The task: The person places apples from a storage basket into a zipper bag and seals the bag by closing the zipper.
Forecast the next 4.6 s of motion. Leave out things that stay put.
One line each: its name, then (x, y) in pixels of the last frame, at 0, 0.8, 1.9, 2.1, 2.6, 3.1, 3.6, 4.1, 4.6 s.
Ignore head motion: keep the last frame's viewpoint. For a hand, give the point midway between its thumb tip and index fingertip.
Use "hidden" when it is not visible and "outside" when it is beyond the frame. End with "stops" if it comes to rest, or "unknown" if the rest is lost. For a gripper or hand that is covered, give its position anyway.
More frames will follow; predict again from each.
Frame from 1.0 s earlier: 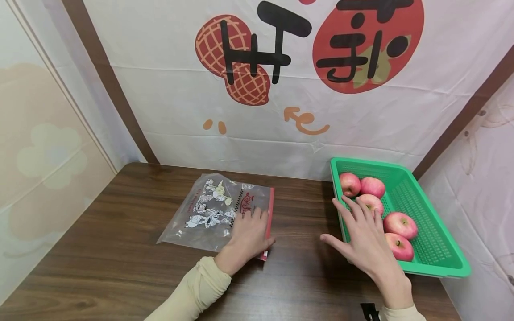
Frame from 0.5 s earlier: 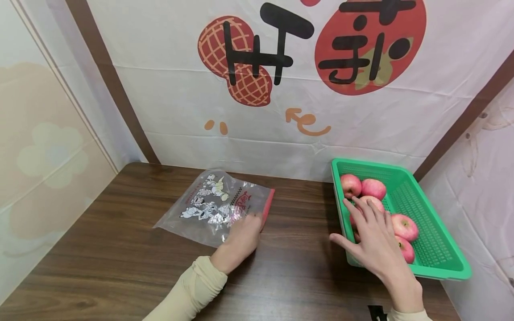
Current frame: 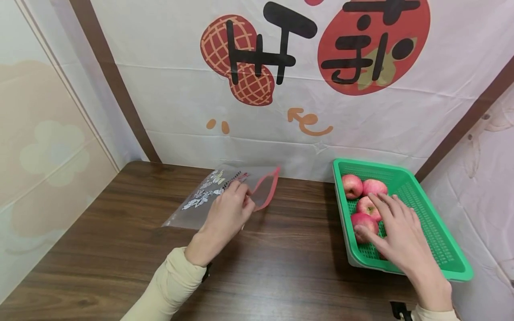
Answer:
clear zipper bag with red seal: (225, 192) (269, 196) (274, 197) (274, 200) (267, 206) (268, 195) stops
red apple: (364, 226) (363, 226) (355, 184) (323, 180) (296, 189) (238, 209) stops
left hand: (238, 199) (237, 183) (245, 185) (250, 185) (255, 185) (248, 180) (245, 183) stops
right hand: (352, 212) (353, 226) (344, 185) (316, 180) (289, 181) (324, 172) (373, 186) (380, 204) (388, 223)

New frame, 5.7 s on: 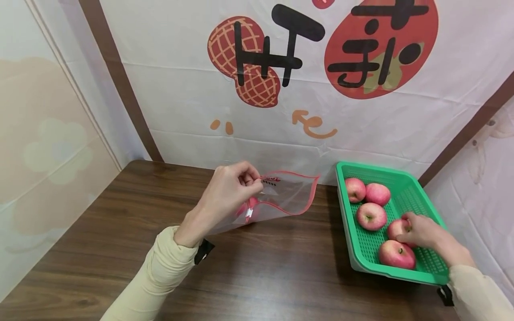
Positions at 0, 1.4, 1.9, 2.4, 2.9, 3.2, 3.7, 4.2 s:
clear zipper bag with red seal: (271, 198) (271, 198) (258, 211) (267, 219) stops
red apple: (400, 230) (323, 168) (290, 188) (269, 224) stops
right hand: (389, 227) (313, 168) (275, 186) (301, 169) (362, 171) (365, 185) (353, 215) (353, 204)

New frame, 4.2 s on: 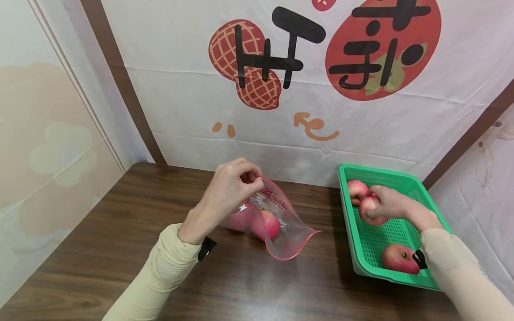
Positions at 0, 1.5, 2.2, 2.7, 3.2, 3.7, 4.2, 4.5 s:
red apple: (373, 210) (293, 197) (280, 234) stops
left hand: (248, 182) (258, 183) (258, 185) stops
right hand: (356, 206) (274, 196) (294, 185) (346, 177) (355, 183) (344, 190) stops

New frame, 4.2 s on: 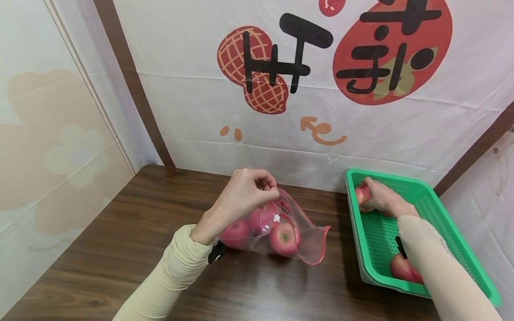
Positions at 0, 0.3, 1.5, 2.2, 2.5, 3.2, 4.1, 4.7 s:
clear zipper bag with red seal: (271, 227) (271, 226) (272, 228) (263, 230) (259, 231) (266, 227) stops
red apple: (364, 198) (367, 200) (313, 193) (297, 200) (289, 198) (282, 228) stops
right hand: (350, 196) (353, 195) (303, 189) (285, 197) (276, 196) (306, 188) (371, 227) (385, 256)

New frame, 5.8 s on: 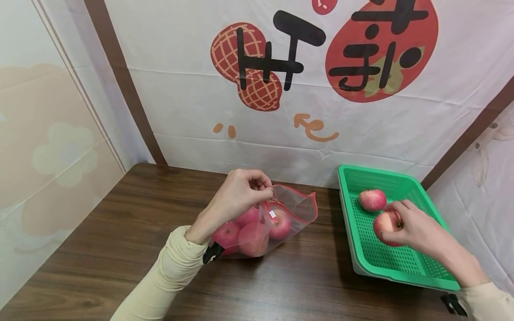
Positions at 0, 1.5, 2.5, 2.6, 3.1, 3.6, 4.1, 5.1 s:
red apple: (390, 228) (296, 203) (291, 226) stops
red apple: (373, 200) (373, 200) (373, 200) (373, 200) (373, 200) (367, 198) (370, 199) (357, 174)
right hand: (372, 224) (281, 194) (339, 182) (342, 181) (353, 185) (353, 195) (357, 198) (343, 176)

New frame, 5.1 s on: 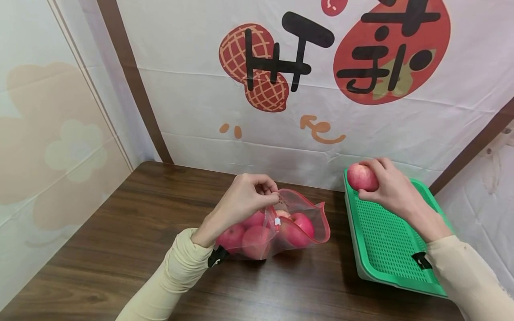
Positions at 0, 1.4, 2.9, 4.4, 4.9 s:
clear zipper bag with red seal: (271, 227) (267, 229) (262, 231) stops
red apple: (231, 237) (231, 237) (231, 237) (228, 252) (222, 245)
red apple: (281, 222) hidden hidden (280, 240) (276, 244)
red apple: (363, 177) (296, 204) (284, 201) (273, 217) (268, 217)
left hand: (265, 197) (266, 195) (267, 197) (255, 212) (244, 206)
right hand: (349, 179) (281, 206) (263, 225) (269, 209) (271, 207)

